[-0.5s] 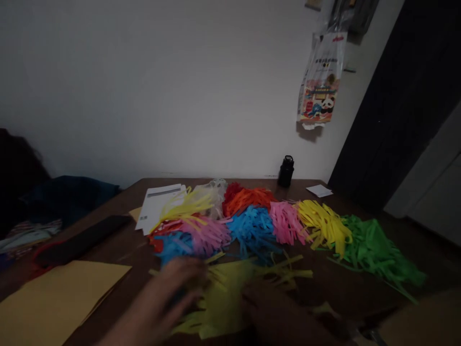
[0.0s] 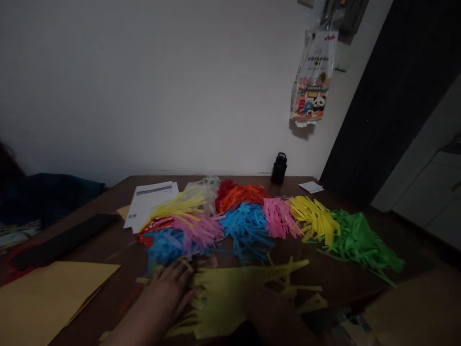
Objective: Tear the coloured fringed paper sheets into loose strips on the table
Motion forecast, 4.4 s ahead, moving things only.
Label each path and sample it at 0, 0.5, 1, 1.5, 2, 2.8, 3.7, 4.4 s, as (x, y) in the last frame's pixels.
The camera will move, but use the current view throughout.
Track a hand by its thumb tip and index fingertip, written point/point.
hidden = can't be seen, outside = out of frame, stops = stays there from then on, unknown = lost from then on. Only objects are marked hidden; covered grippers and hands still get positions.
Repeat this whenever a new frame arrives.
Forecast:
yellow fringed paper sheet: (227, 298) (235, 290) (231, 290) (222, 291) (230, 297) (222, 296) (228, 299) (225, 311)
left hand: (200, 290)/(203, 273) (215, 309)/(223, 313) (200, 290)/(211, 274) (181, 281)/(193, 269) (215, 305)/(219, 312) (202, 292)/(206, 296) (205, 305)/(206, 315) (207, 317)/(215, 327)
right hand: (251, 311)/(239, 313) (261, 299)/(254, 309) (256, 272)/(250, 273) (246, 292)/(241, 303) (243, 300)/(243, 308) (233, 295)/(237, 303) (253, 290)/(254, 297) (237, 303)/(240, 309)

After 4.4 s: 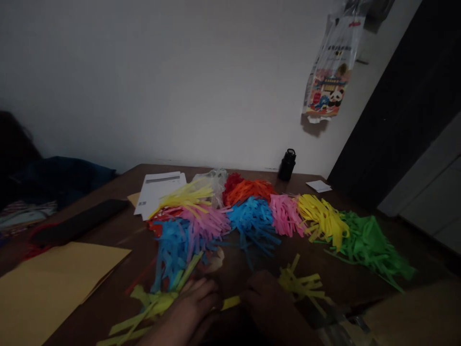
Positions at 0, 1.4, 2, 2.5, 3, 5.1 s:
yellow fringed paper sheet: (231, 303) (234, 301) (234, 301) (233, 295) (234, 292) (228, 230)
left hand: (214, 307)/(221, 317) (214, 297)/(213, 313) (210, 297)/(210, 309) (216, 293)/(214, 302) (209, 289)/(216, 294) (215, 200)/(215, 208)
right hand: (242, 296)/(246, 302) (254, 298)/(252, 302) (262, 292)/(259, 297) (247, 289)/(250, 296) (259, 283)/(254, 287) (233, 229)/(230, 241)

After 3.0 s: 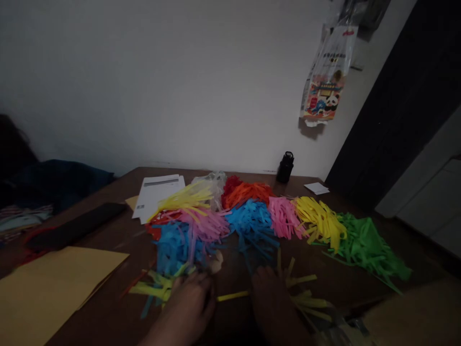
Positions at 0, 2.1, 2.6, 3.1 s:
yellow fringed paper sheet: (233, 296) (226, 233) (224, 235) (222, 237)
left hand: (207, 293)/(214, 298) (214, 203)/(214, 211) unknown
right hand: (257, 286)/(253, 290) (232, 232)/(228, 243) unknown

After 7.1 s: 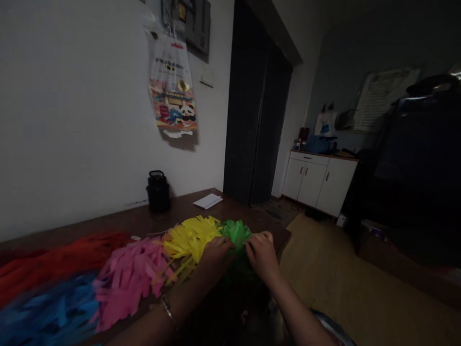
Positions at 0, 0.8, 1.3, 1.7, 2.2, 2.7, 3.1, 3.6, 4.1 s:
right hand: (247, 243)/(246, 248) (254, 250)/(251, 254) (254, 251)/(251, 254) (255, 252)/(252, 255) (254, 251)/(251, 255) (254, 251)/(251, 255) (253, 252)/(250, 255) (247, 251)/(246, 236) (253, 253)/(250, 239)

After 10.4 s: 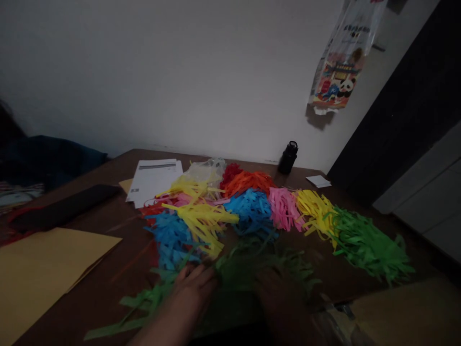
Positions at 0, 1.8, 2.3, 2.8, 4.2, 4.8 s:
green fringed paper sheet: (235, 288) (239, 287) (234, 287) (238, 284) (234, 276) (233, 274)
left hand: (215, 281)/(217, 290) (221, 269)/(221, 274) (225, 273)/(225, 280) (220, 264)/(221, 269) (229, 270)/(226, 273) (226, 267)/(224, 271)
right hand: (260, 287)/(252, 292) (264, 272)/(261, 276) (240, 277)/(240, 278) unknown

